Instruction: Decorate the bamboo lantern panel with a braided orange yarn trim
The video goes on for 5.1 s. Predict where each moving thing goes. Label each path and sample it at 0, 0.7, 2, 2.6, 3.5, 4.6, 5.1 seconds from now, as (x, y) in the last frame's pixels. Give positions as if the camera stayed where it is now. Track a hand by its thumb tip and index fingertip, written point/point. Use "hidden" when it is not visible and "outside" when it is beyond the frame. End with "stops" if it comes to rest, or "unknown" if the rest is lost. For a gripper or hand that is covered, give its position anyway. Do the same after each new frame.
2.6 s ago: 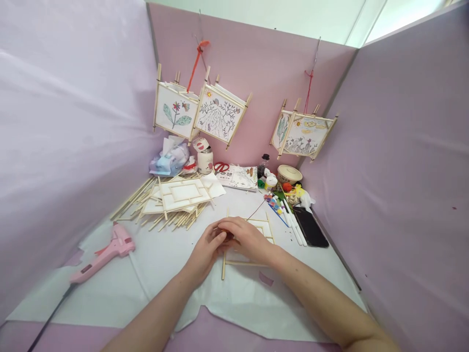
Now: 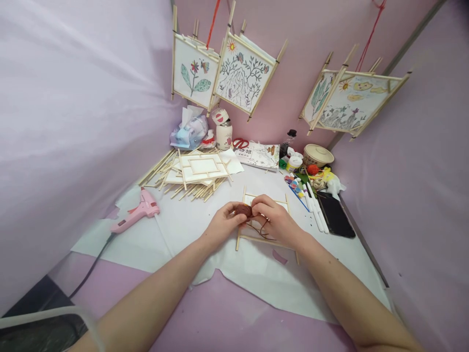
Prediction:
orange yarn ball: hidden hidden (242, 220) (240, 215) (245, 209) (238, 216) (244, 216)
left hand: (248, 216)/(248, 208) (245, 213)/(243, 203) (247, 224)/(253, 211) (244, 225)/(251, 202) (245, 214)/(246, 200) (245, 222)/(245, 206) (253, 225)/(251, 210)
right hand: (255, 214)/(255, 221) (291, 187)/(298, 180) (258, 218)/(254, 221) (256, 218)/(253, 218) (281, 191)/(284, 196) (253, 219)/(250, 216) (259, 215)/(256, 214)

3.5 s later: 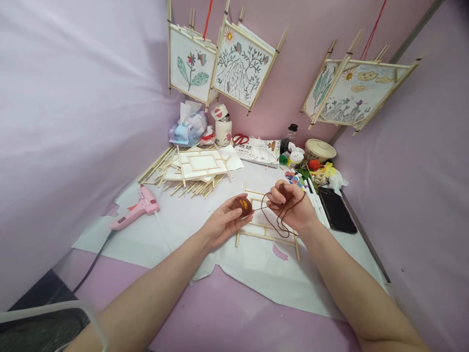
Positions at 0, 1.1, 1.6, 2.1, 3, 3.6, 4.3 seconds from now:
dark brown yarn: (247, 207) (250, 211) (249, 212) (266, 206) (262, 208) stops
orange yarn ball: (244, 205) (237, 213) (244, 212) (242, 202) (241, 204) (241, 201) (247, 207)
left hand: (244, 210)/(246, 196) (245, 219)/(245, 202) (252, 221)/(250, 206) (240, 202)/(242, 193) (236, 206)/(239, 192) (240, 203)/(236, 196) (248, 212)/(242, 201)
right hand: (281, 187)/(284, 192) (252, 215)/(249, 213) (259, 211)/(256, 211) (265, 196)/(262, 194) (249, 206)/(252, 205) (246, 212)/(249, 207) (256, 210)/(253, 210)

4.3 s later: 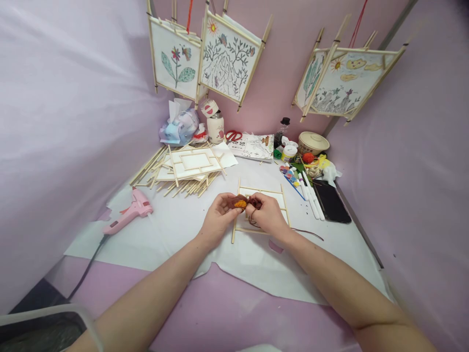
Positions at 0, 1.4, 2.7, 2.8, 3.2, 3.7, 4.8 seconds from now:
dark brown yarn: (253, 203) (247, 208) (267, 199) (270, 199) (257, 206) (252, 207) (271, 190)
orange yarn ball: (240, 203) (237, 205) (238, 203) (236, 201) (232, 207) (237, 211) (231, 201)
left hand: (241, 209)/(235, 198) (232, 199)/(236, 197) (232, 200)/(235, 194) (233, 200)/(233, 191) (242, 212)/(237, 198) (242, 216)/(245, 206) (227, 202)/(230, 191)
right hand: (249, 206)/(247, 206) (239, 212)/(241, 206) (267, 188)/(266, 191) (266, 189)/(267, 192) (243, 206)/(245, 208) (248, 211)/(249, 215) (269, 184)/(271, 186)

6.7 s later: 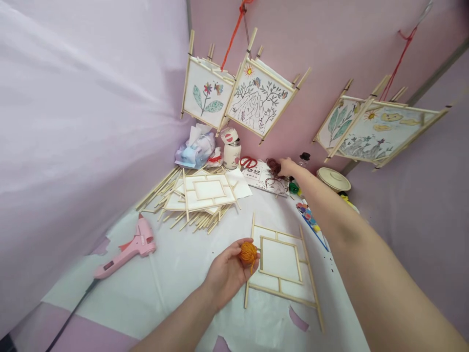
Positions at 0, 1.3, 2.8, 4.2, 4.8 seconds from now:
orange yarn ball: (248, 253) (258, 274) hidden hidden hidden
bamboo lattice lantern panel: (280, 260) (280, 260) (280, 256) (275, 270) (274, 270)
left hand: (244, 250)/(249, 240) (263, 263)/(270, 256) (263, 224)/(263, 228) (259, 237)/(259, 237) (259, 237)/(257, 236)

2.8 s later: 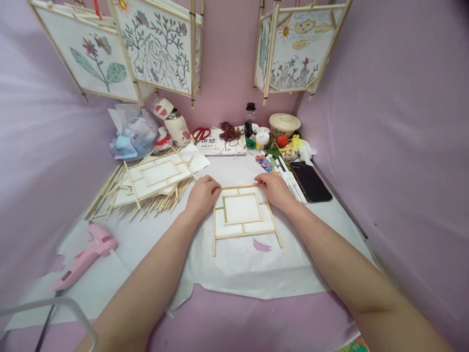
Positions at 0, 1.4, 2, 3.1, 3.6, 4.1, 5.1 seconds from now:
bamboo lattice lantern panel: (243, 209) (241, 222) stops
left hand: (219, 188)/(222, 191) (216, 199)/(218, 201) (216, 199)/(217, 200) (215, 199)/(217, 200) (215, 199)/(217, 199) (216, 199)/(219, 199) (257, 194)/(258, 196)
right hand: (260, 183)/(254, 182) (261, 192)/(258, 196) (263, 192)/(259, 197) (266, 191)/(260, 191) (261, 193)/(259, 197) stops

